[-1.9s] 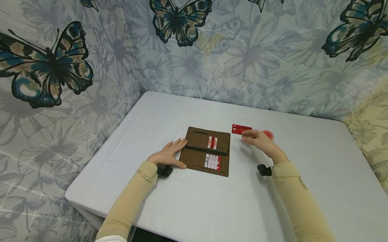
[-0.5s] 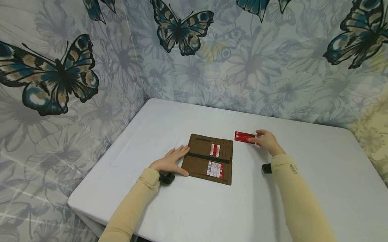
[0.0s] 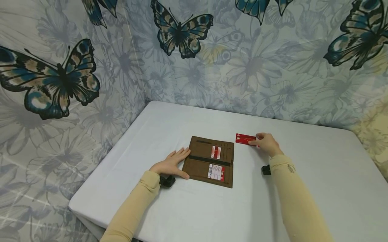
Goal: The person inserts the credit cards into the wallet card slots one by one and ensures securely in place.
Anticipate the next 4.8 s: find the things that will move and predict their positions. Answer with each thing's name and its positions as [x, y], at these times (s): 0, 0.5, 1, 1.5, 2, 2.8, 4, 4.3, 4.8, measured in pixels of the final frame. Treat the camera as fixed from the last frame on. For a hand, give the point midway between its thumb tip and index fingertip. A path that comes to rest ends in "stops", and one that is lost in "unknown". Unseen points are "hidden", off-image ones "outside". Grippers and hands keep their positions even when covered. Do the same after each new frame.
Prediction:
red VIP card: [246, 139] [246, 140] [246, 139] [248, 140] [244, 143] [235, 150] [231, 155] stops
right hand: [259, 139] [259, 141] [262, 140] [264, 139] [260, 143] [250, 149] [247, 154] [247, 155] [244, 156]

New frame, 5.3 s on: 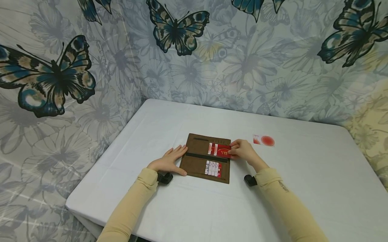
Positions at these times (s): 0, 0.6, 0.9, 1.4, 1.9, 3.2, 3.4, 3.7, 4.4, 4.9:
right hand: [235, 149] [236, 156] [235, 157] [231, 157] [228, 157] [227, 159] [226, 159] [226, 159] [225, 159] [234, 155]

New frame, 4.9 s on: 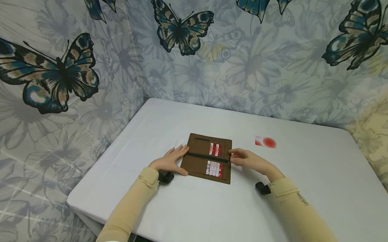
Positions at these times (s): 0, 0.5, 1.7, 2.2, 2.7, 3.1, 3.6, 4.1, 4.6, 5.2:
white card with red circle: [266, 142] [266, 142] [266, 142] [266, 142] [265, 144] [266, 144] [262, 144] [243, 147] [234, 149] [232, 154]
right hand: [236, 156] [271, 138] [280, 142] [280, 143] [279, 144] [280, 145] [278, 144] [260, 147] [251, 149] [249, 153]

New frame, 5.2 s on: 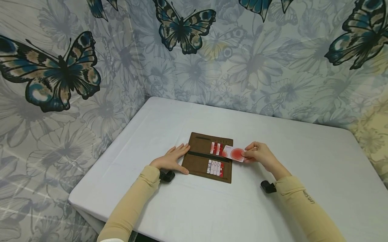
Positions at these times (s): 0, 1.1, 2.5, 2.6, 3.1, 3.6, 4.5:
white card with red circle: [233, 153] [229, 151] [226, 149] stops
right hand: [250, 153] [239, 149] [237, 154] [237, 154] [234, 155] stops

